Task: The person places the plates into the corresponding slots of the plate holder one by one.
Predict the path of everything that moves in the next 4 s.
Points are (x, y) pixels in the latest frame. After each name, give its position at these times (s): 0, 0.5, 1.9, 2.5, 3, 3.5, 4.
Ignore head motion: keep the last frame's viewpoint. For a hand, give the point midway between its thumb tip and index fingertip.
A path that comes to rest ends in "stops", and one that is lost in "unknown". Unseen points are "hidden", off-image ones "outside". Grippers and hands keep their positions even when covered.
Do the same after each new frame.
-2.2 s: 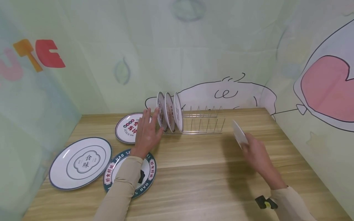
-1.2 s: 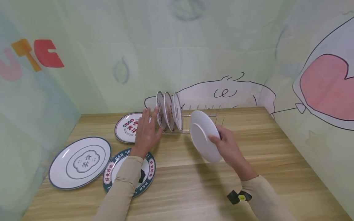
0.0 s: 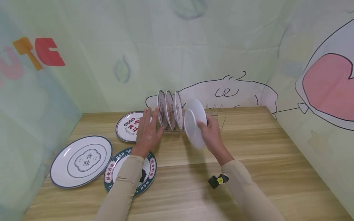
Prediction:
white plate with plain underside: (195, 124) (195, 119) (186, 105) (186, 105) stops
right hand: (191, 117) (191, 113) (176, 106) (177, 107) (177, 107) (181, 107) (210, 106)

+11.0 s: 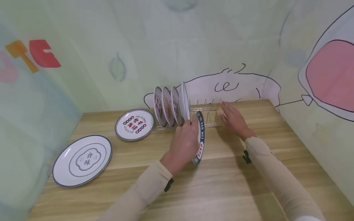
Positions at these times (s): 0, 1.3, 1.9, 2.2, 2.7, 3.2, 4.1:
left hand: (187, 127) (191, 101) (192, 95) stops

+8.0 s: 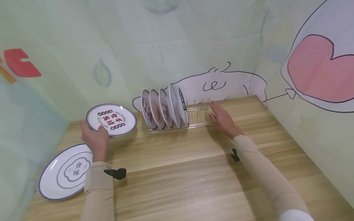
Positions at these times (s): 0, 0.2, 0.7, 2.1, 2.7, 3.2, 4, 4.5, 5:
small plate with red characters: (111, 120) (105, 115) (94, 98) (176, 99) (192, 111) (193, 113) (191, 101) (190, 95) (189, 94)
left hand: (87, 122) (79, 117) (64, 105) (156, 88) (181, 100) (184, 101) (185, 100) (183, 99) (183, 101)

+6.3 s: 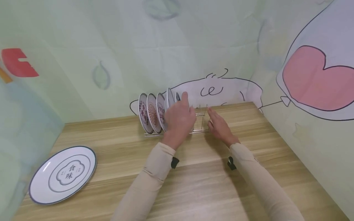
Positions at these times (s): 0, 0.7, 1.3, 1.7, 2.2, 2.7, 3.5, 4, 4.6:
left hand: (182, 101) (128, 122) (77, 151) (48, 170) (45, 181) (43, 186) (32, 181) (27, 179) (30, 170)

